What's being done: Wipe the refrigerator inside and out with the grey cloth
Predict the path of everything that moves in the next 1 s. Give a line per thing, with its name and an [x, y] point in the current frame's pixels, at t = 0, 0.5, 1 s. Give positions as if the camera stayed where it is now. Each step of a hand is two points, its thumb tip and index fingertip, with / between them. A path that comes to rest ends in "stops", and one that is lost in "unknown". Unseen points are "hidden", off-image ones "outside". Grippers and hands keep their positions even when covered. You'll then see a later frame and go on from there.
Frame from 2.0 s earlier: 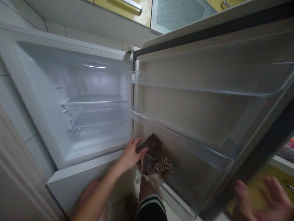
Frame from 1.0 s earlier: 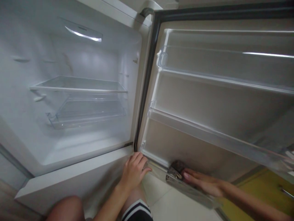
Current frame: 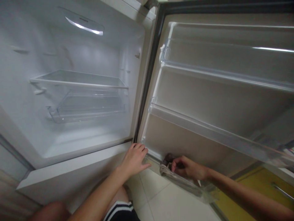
grey patterned cloth: [177, 173] [176, 160] [172, 158]
left hand: [150, 165]/[147, 155] [157, 160]/[162, 141] [167, 141]/[172, 141]
right hand: [174, 172]/[174, 171] [191, 158]/[186, 161] [187, 167]/[188, 149]

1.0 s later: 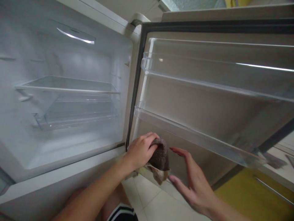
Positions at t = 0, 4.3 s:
grey patterned cloth: [159, 161] [144, 170]
left hand: [155, 144]/[159, 144] [133, 161]/[144, 161]

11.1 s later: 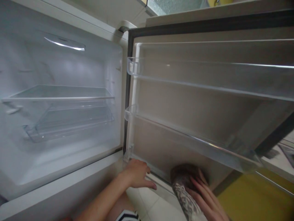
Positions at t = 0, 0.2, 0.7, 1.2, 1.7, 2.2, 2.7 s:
grey patterned cloth: [187, 190] [192, 189] [186, 160] [142, 142] [134, 146] [137, 153] [148, 154]
left hand: [157, 188]/[149, 175] [160, 186]/[149, 176] [163, 186]/[150, 177] [162, 185]/[151, 179] [161, 186]/[151, 178] [161, 186]/[150, 180] [161, 183]/[153, 176]
right hand: outside/[188, 191] [207, 210]/[198, 195] [186, 166]/[183, 162] [150, 144]/[145, 137] [139, 146]/[135, 142] [142, 156]/[142, 153] [152, 156]/[150, 154]

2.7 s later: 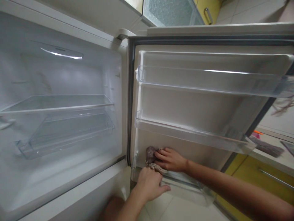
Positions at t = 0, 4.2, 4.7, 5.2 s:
grey patterned cloth: [154, 160] [218, 170] [205, 154] [192, 139]
left hand: [171, 189]/[161, 182] [172, 176]/[161, 172] stops
right hand: [158, 161]/[155, 159] [215, 165]/[214, 166] unknown

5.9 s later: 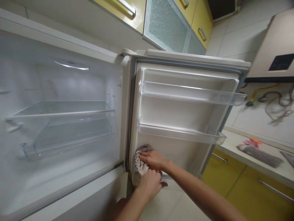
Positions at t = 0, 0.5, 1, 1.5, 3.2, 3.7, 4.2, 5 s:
grey patterned cloth: [142, 159] [125, 146] [130, 162] [146, 146] [207, 129] [141, 122] [147, 118] [156, 113]
right hand: [145, 163]/[143, 161] [129, 154]/[124, 147] [134, 164]/[130, 162] [154, 147]/[147, 144] [211, 134]/[214, 137] [140, 136]/[145, 130] unknown

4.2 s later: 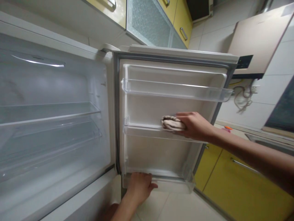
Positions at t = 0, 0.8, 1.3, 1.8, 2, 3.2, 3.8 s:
grey patterned cloth: [135, 117] [144, 111] [150, 112] [194, 127] [158, 125] [186, 84] [143, 82]
left hand: [156, 186]/[149, 183] [154, 193]/[146, 190] [153, 193]/[146, 190] [154, 185]/[148, 185] [155, 183]/[148, 182] [156, 188]/[149, 184] [155, 183]/[150, 181]

